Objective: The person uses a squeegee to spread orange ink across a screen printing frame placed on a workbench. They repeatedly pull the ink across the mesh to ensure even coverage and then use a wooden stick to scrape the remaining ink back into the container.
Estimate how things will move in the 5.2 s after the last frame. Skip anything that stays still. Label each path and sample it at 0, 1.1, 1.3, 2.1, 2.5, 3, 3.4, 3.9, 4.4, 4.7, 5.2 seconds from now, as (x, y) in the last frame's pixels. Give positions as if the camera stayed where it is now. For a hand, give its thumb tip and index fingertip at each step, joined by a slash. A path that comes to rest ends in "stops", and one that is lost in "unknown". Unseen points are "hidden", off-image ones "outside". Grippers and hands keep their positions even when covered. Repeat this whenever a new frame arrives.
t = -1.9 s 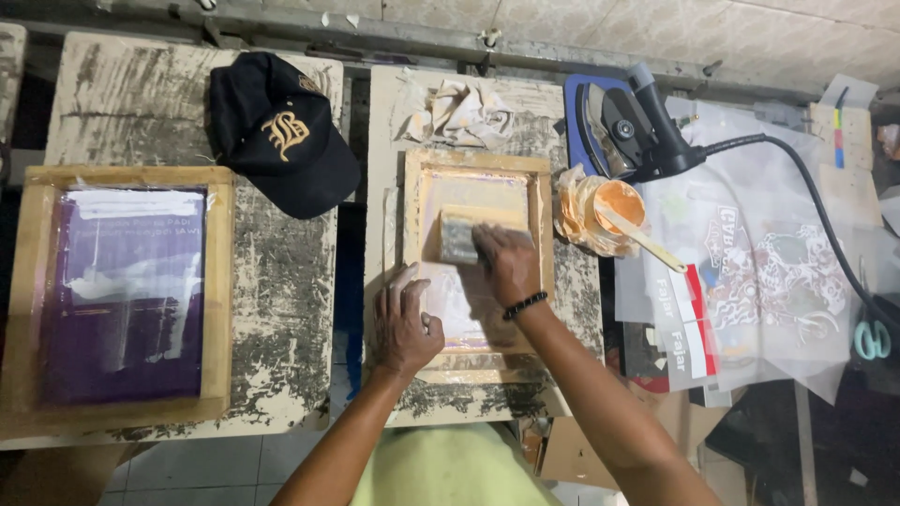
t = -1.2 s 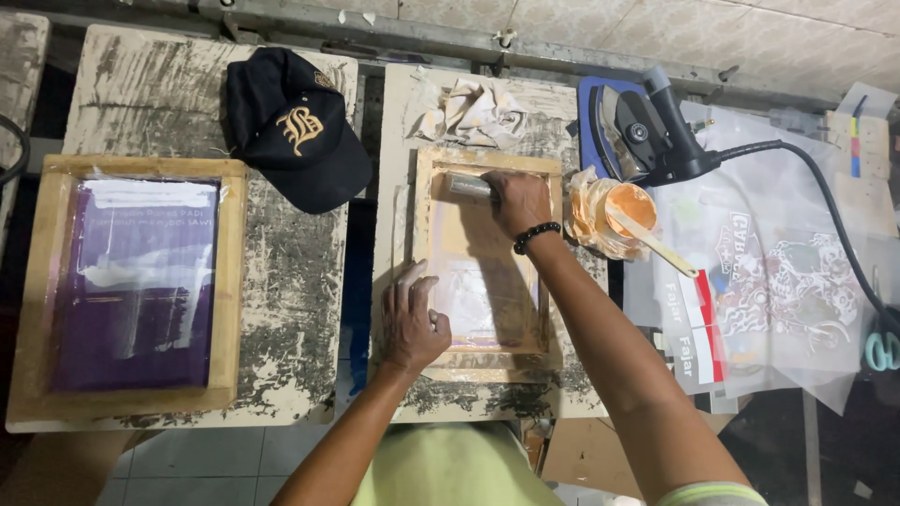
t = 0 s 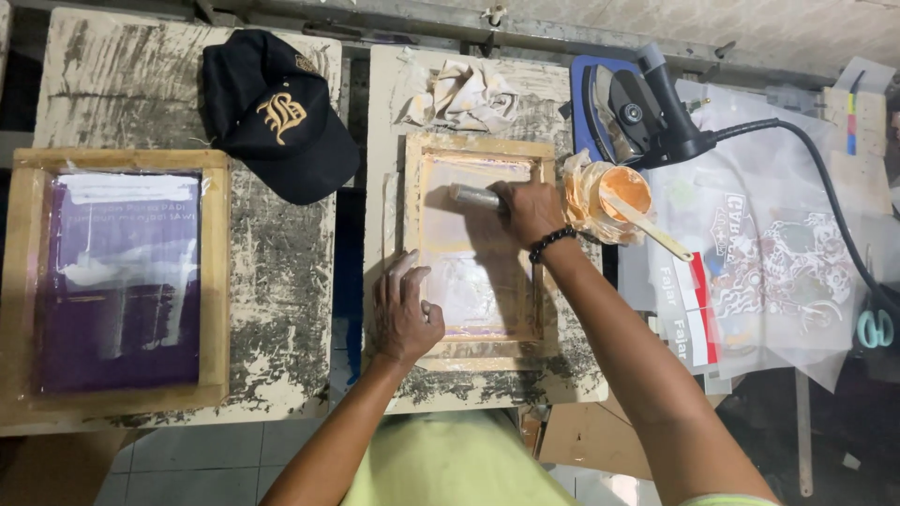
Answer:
metal-handled squeegee: (489, 200) (468, 196) (464, 238) (530, 259) (531, 268) (520, 272) (515, 274) (518, 278) (520, 282) stops
left hand: (422, 305)/(429, 271) (421, 305)/(426, 269) (412, 305)/(417, 266) (430, 302)/(431, 276) (448, 383)/(494, 334) (439, 384)/(497, 337) (423, 372)/(484, 334) (407, 352)/(488, 329) (407, 351)/(490, 333) (408, 341)/(488, 329) (410, 315)/(484, 303)
right hand: (502, 213)/(500, 204) (483, 208)/(486, 204) (477, 241)/(469, 236) (525, 263)/(531, 247) (531, 264)/(537, 261) (528, 269)/(535, 266) (526, 271)/(530, 266) (525, 274)/(529, 269) (533, 281)/(537, 276) (528, 281)/(533, 278) (526, 284)/(530, 279)

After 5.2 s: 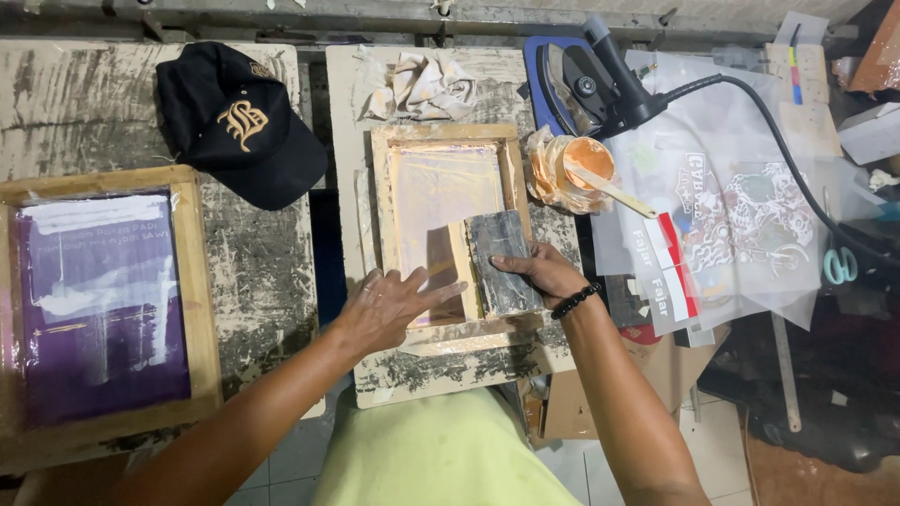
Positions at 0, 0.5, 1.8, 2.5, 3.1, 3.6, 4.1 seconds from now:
metal-handled squeegee: (495, 264) (499, 264) (551, 272) (563, 283) (554, 290) (542, 249) (479, 162)
left hand: (392, 302)/(462, 281) (394, 273)/(458, 256) (453, 223)/(466, 181) (451, 239)/(461, 191) (433, 229)/(430, 218) (401, 248)/(404, 199) (405, 273)/(384, 234)
right hand: (502, 260)/(506, 255) (507, 260)/(511, 254) (546, 267)/(550, 258) (564, 279)/(570, 268) (550, 285)/(556, 276) (532, 255)/(544, 236) (490, 185)/(493, 165)

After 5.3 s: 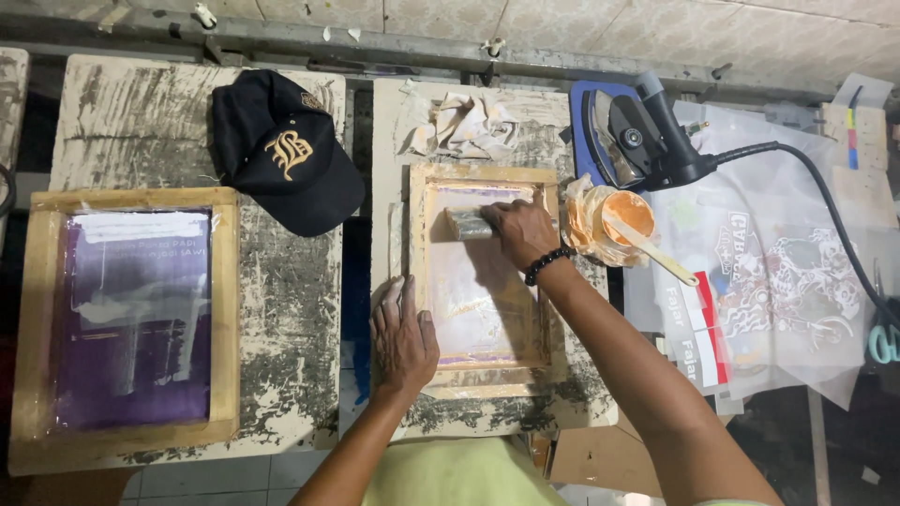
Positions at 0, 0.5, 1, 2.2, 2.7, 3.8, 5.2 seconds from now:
metal-handled squeegee: (485, 224) (481, 200) (489, 213) (545, 201) (494, 194) (477, 256) (482, 217)
right hand: (496, 224)/(494, 229) (496, 202)/(489, 200) (503, 220)/(497, 215) (538, 213)/(541, 188) (507, 205)/(503, 198) (485, 265)/(479, 259) (497, 236)/(486, 225)

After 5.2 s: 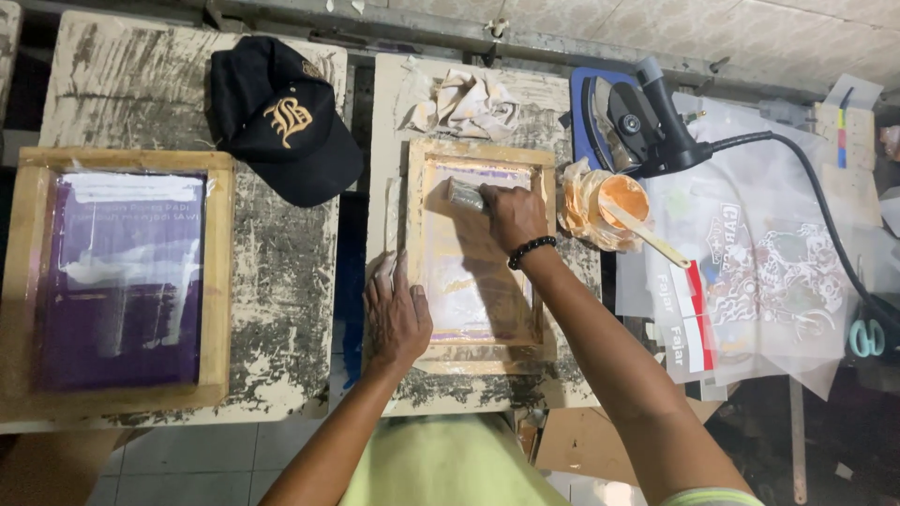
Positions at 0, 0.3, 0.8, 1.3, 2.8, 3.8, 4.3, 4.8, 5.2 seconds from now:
metal-handled squeegee: (481, 198) (481, 257) (481, 244) (469, 249) (470, 263) (472, 212) (470, 220) (484, 183) (480, 258)
right hand: (495, 218)/(485, 206) (494, 264)/(486, 258) (491, 254)/(487, 251) (478, 259)/(478, 256) (481, 273)/(482, 274) (481, 226)/(478, 223) (474, 226)/(464, 215) (497, 196)/(494, 192) (491, 269)/(484, 262)

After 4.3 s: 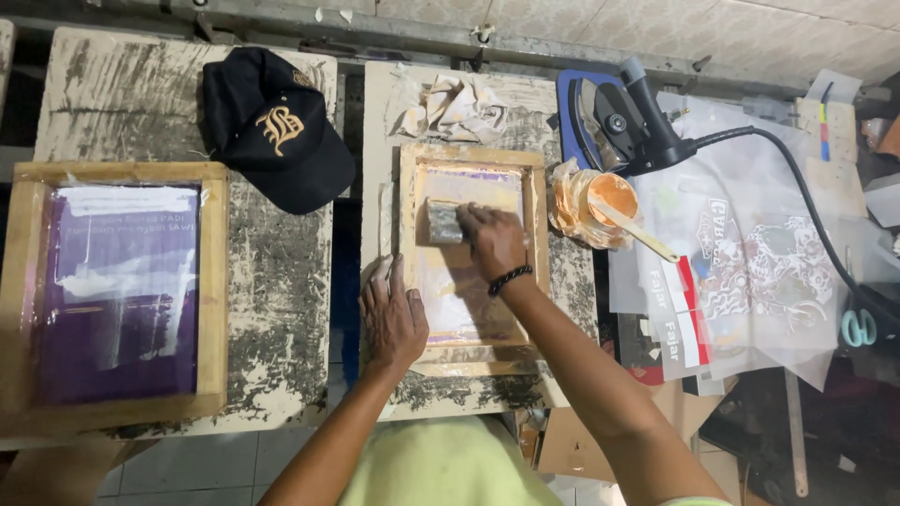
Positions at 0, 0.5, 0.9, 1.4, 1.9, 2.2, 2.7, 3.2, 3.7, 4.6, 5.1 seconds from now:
metal-handled squeegee: (463, 224) (475, 186) (474, 260) (461, 236) (472, 192) (470, 267) (467, 271) (456, 212) (474, 232) (478, 226) (475, 217)
right hand: (467, 229)/(457, 218) (489, 199)/(485, 195) (485, 270)/(478, 264) (466, 242)/(457, 231) (480, 204)/(479, 205) (484, 275)/(483, 277) (479, 278)/(471, 272) (470, 223)/(463, 221) (483, 236)/(472, 229) (488, 236)/(486, 233) (482, 228)/(471, 214)

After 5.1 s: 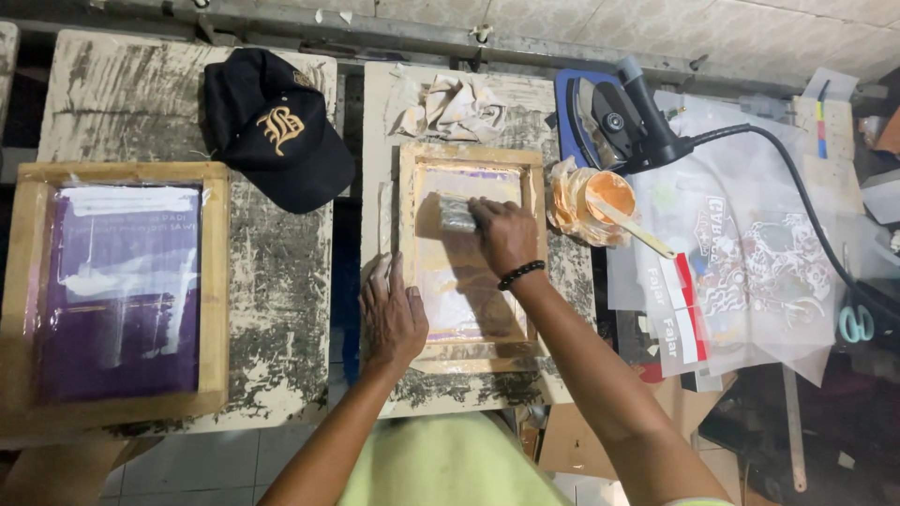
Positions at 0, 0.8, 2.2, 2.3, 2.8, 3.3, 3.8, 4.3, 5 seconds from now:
metal-handled squeegee: (472, 215) (473, 221) (472, 271) (473, 259) (474, 208) (497, 191) (465, 250) (459, 222) (478, 215)
right hand: (480, 226)/(469, 212) (487, 230)/(485, 228) (478, 284)/(484, 265) (474, 271)/(480, 250) (480, 223)/(479, 199) (502, 209)/(499, 191) (475, 252)/(461, 245) (471, 234)/(468, 229) (492, 228)/(490, 227)

